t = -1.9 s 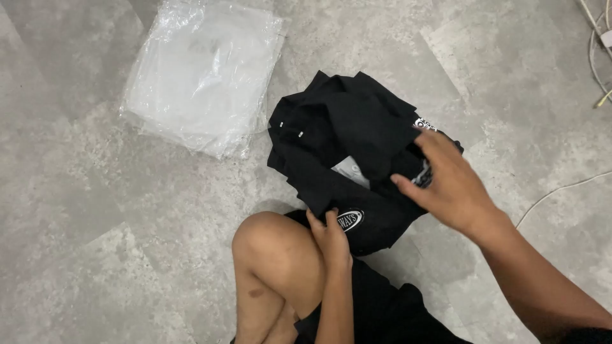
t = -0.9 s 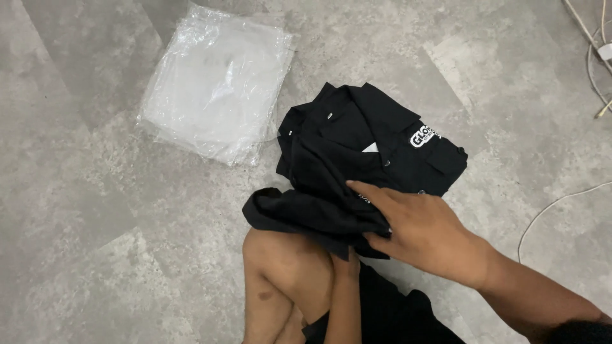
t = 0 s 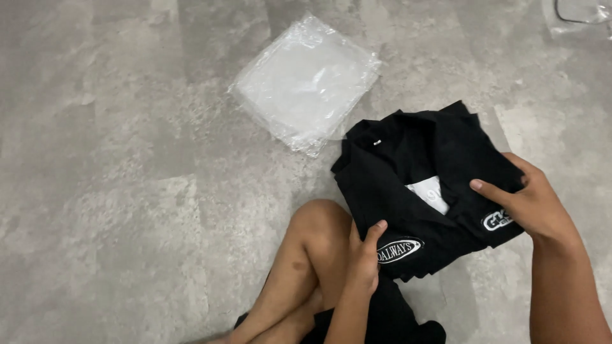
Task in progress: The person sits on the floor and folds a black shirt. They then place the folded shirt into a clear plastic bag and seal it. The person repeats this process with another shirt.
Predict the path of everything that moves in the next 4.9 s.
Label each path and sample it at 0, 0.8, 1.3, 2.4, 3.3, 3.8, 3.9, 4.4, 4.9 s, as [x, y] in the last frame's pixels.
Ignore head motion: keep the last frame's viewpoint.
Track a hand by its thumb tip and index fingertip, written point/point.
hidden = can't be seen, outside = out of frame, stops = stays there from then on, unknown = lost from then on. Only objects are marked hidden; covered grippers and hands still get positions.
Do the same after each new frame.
folded black shirt with white logos: [427, 196] [205, 261] [208, 254] [198, 258] [204, 253] [207, 253] [204, 256] stops
left hand: [383, 221]/[372, 203] [179, 300]/[171, 308] [158, 283]/[153, 279] [191, 311]/[189, 318] [198, 298]/[198, 302] [182, 292]/[173, 303] [177, 291]/[164, 301] [242, 198]/[242, 191] [325, 140]/[332, 122]
right hand: [471, 181]/[475, 167] [217, 236]/[218, 214] [210, 231]/[213, 217] [202, 292]/[186, 275] [209, 239]/[210, 210] [223, 232]/[231, 216] [219, 227]/[228, 209] [350, 86]/[351, 84] [348, 115]/[351, 114]

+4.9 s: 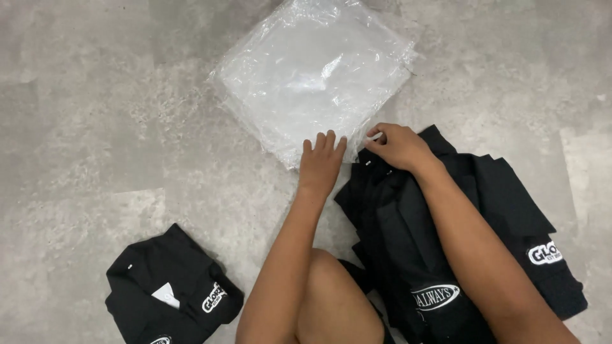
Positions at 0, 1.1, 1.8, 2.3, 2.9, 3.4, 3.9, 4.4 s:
clear plastic bag: [314, 78] [305, 102] [128, 221] [159, 270] [157, 297] [158, 319] [165, 314] [153, 335]
left hand: [331, 165]/[342, 141] [278, 198]/[282, 183] outside outside outside/[148, 334] outside/[134, 330] outside/[130, 330] outside/[157, 317]
right hand: [366, 143]/[369, 138] [341, 114]/[351, 82] [156, 228]/[161, 229] [175, 281]/[182, 271] [180, 285]/[197, 260] [199, 307]/[199, 295] [206, 295]/[206, 286] [189, 321]/[190, 314]

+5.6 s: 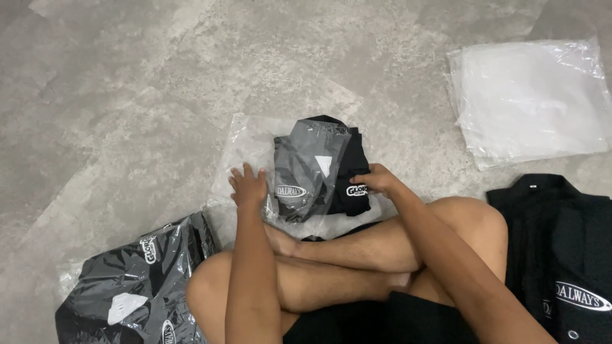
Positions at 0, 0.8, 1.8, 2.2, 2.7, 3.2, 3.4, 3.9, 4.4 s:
folded black shirt with white logos: [321, 170] [364, 145] [365, 172] [366, 174] [368, 173] [364, 174] [363, 177] [367, 176] [358, 187]
clear plastic bag: [279, 172] [235, 156] stops
left hand: [262, 168]/[245, 165] [279, 169]/[262, 154] [337, 176]/[320, 177] [333, 175]/[321, 171] [333, 176]/[309, 176] [326, 180]/[315, 178] [324, 178]/[313, 177] [339, 165]/[331, 167] [317, 177]/[316, 172]
right hand: [348, 181]/[356, 175] [364, 193]/[369, 200] [364, 150]/[375, 131] [361, 157]/[375, 142] [363, 149]/[373, 138] [370, 146]/[362, 132] [369, 159]/[348, 139] [353, 149]/[355, 143] [337, 178]/[327, 151]

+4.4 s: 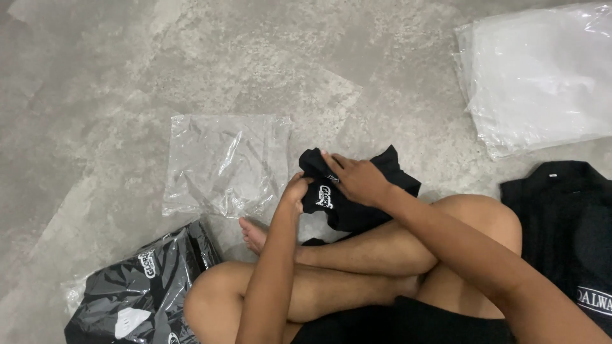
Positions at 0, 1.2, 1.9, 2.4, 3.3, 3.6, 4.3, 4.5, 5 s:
folded black shirt with white logos: [358, 191] [364, 178] [365, 179] [375, 174] [364, 163] [363, 164] [348, 163] [343, 162] [324, 181]
clear plastic bag: [227, 165] [251, 158] [255, 153] [296, 114] [296, 117] [291, 124] [291, 135] [297, 123] [304, 126]
left hand: [315, 179]/[314, 173] [315, 188]/[293, 171] [291, 174]/[291, 170] [331, 174]/[334, 169] [334, 175]/[340, 173] [335, 174]/[337, 174] [292, 177]/[288, 185] [284, 170]/[279, 179] [279, 163]/[268, 169]
right hand: [335, 183]/[323, 154] [344, 183]/[332, 161] [341, 193]/[325, 173] [344, 169]/[343, 143] [336, 161]/[335, 134] [332, 170]/[330, 131] [317, 202]/[305, 178] [329, 184]/[321, 152] [355, 147]/[356, 146]

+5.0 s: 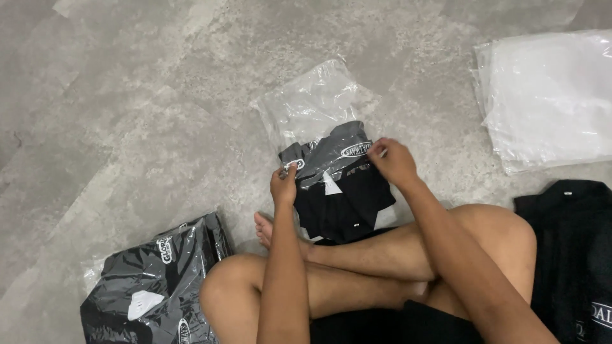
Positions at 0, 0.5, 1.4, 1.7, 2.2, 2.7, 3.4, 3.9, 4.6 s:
folded black shirt with white logos: [337, 182] [339, 183] [336, 183] [337, 182] [340, 179] [338, 176] [343, 184] [340, 173] [311, 157]
clear plastic bag: [320, 129] [325, 134] [320, 135] [320, 134] [324, 129] [324, 130] [326, 137] [325, 129] [308, 117]
left hand: [294, 162]/[282, 169] [290, 175]/[285, 184] [284, 188]/[284, 188] [283, 189]/[283, 189] [290, 184]/[289, 190] [299, 190]/[294, 194] [306, 209]/[295, 209] [297, 192]/[293, 192] [341, 190]/[335, 163]
right hand: [369, 152]/[370, 151] [387, 158]/[387, 158] [309, 236]/[300, 222] [305, 223]/[295, 200] [314, 214]/[309, 209] [386, 153]/[387, 157] [394, 183]/[392, 184] [379, 169]/[385, 172] [375, 173]/[361, 165]

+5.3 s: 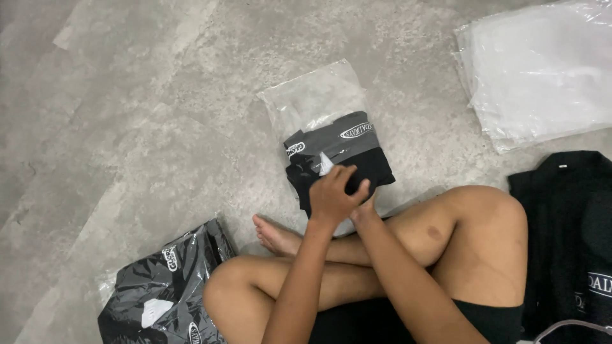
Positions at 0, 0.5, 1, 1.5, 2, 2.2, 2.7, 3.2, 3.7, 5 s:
folded black shirt with white logos: [337, 162] [335, 144] [328, 135] [328, 132] [324, 129] [320, 123] [321, 124] [317, 119] [312, 101] [337, 120]
clear plastic bag: [320, 122] [321, 112] [316, 107] [317, 108] [316, 116] [315, 116] [318, 113] [316, 112] [313, 107] [341, 126]
left hand: [368, 182]/[355, 168] [352, 158]/[331, 145] [350, 158]/[328, 147] [327, 168]/[315, 149] [296, 184]/[296, 182] [292, 184]/[289, 183] [340, 158]/[344, 150] [326, 162]/[328, 160] [326, 158]/[327, 154] [291, 179]/[291, 177]
right hand: [359, 173]/[347, 166] [378, 153]/[352, 148] [382, 141]/[350, 149] [369, 146]/[346, 146] [350, 147]/[338, 147] [346, 143]/[335, 142] [346, 148]/[337, 147] [337, 152]/[331, 149] [332, 124]/[326, 127] [400, 112]/[403, 114]

